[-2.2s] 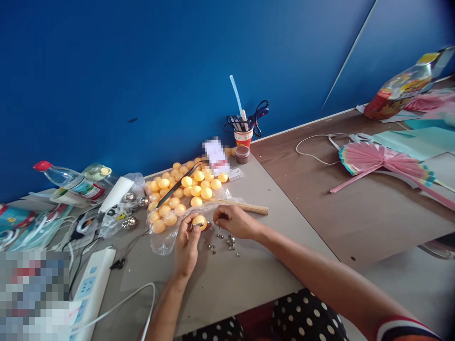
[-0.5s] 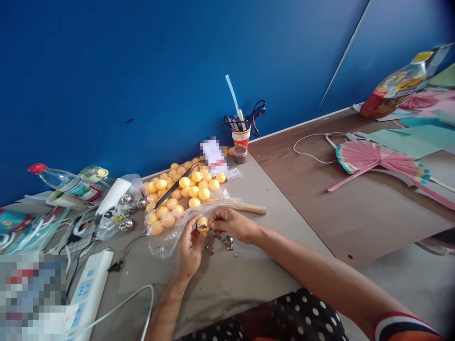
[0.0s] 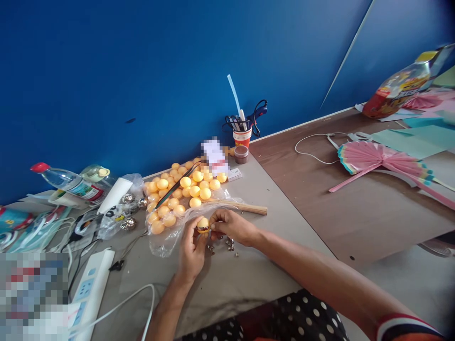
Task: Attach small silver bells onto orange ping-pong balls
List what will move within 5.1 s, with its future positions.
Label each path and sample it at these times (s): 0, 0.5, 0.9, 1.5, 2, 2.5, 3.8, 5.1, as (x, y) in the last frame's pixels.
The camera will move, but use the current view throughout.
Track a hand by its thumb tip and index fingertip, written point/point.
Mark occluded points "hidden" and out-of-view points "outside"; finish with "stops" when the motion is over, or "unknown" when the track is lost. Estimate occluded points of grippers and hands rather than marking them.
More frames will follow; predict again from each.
right hand: (211, 229)/(211, 230) (214, 218)/(217, 220) (220, 231)/(217, 232) (214, 223)/(214, 222) (209, 227)/(211, 223) (210, 228)/(210, 228) (216, 227)/(215, 227) (217, 218)/(214, 219)

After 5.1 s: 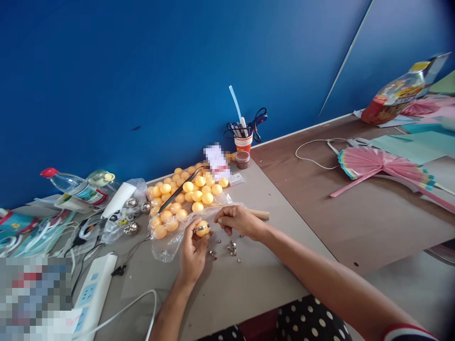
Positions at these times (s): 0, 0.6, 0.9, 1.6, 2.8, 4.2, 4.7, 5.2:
orange ping-pong ball with silver bells: (202, 228) (203, 229) (205, 230) (207, 233) (202, 230) (205, 231) (205, 238) (203, 240)
left hand: (206, 233)/(200, 221) (208, 235)/(201, 222) (210, 236)/(204, 223) (210, 238)/(207, 225) (206, 232)/(201, 224) (211, 236)/(203, 219) (211, 239)/(204, 221) (212, 240)/(207, 231)
right hand: (220, 223)/(216, 224) (215, 225)/(217, 222) (213, 232)/(213, 231) (215, 233)/(215, 234) (220, 239)/(218, 239) (219, 237)/(204, 223) (216, 240)/(204, 234) (213, 239)/(209, 238)

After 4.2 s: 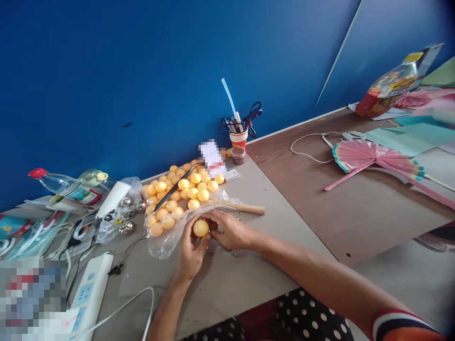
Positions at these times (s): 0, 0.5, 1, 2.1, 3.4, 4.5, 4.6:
orange ping-pong ball with silver bells: (200, 228) (200, 234) (199, 237) (191, 227) (199, 227) stops
left hand: (207, 233)/(199, 216) (207, 236)/(200, 218) (208, 237)/(203, 228) (185, 224)/(192, 217) (201, 229)/(198, 218) stops
right hand: (215, 233)/(199, 220) (212, 236)/(200, 230) (209, 235)/(204, 235) (214, 229)/(209, 229) (215, 238)/(215, 238) (212, 228)/(211, 231) (211, 227)/(210, 229)

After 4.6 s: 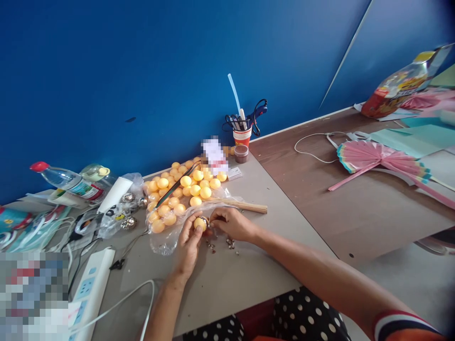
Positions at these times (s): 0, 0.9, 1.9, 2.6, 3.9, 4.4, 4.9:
left hand: (201, 224)/(200, 214) (205, 227)/(200, 215) (207, 228)/(203, 215) (209, 228)/(204, 216) (209, 230)/(206, 216) (209, 232)/(205, 217) (207, 227)/(203, 214)

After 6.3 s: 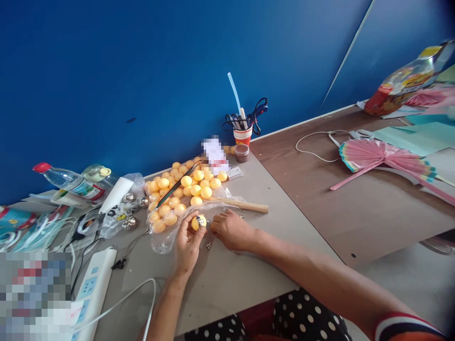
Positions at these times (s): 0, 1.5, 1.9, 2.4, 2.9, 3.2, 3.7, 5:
left hand: (203, 224)/(197, 213) (208, 228)/(203, 215) (209, 229)/(204, 216) (211, 230)/(205, 217) stops
right hand: (217, 235)/(216, 236) (213, 226)/(213, 225) (212, 227)/(211, 226) stops

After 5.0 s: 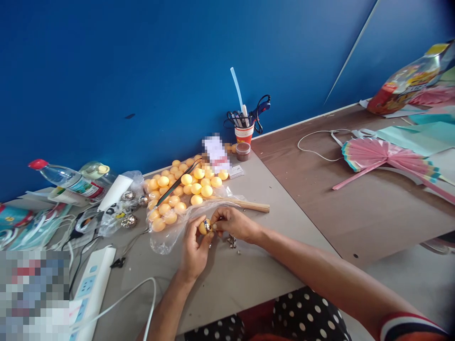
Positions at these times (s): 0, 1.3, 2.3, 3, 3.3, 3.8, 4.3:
left hand: (211, 231)/(206, 218) (210, 229)/(204, 216) (209, 228)/(205, 214) (210, 228)/(206, 216) (211, 231)/(206, 217) (213, 231)/(208, 217) (201, 224)/(197, 215)
right hand: (214, 228)/(213, 228) (227, 222)/(222, 225) (213, 227)/(214, 225) (212, 227)/(214, 226) (213, 228)/(214, 227) (212, 226)/(218, 223) (216, 238)/(210, 235)

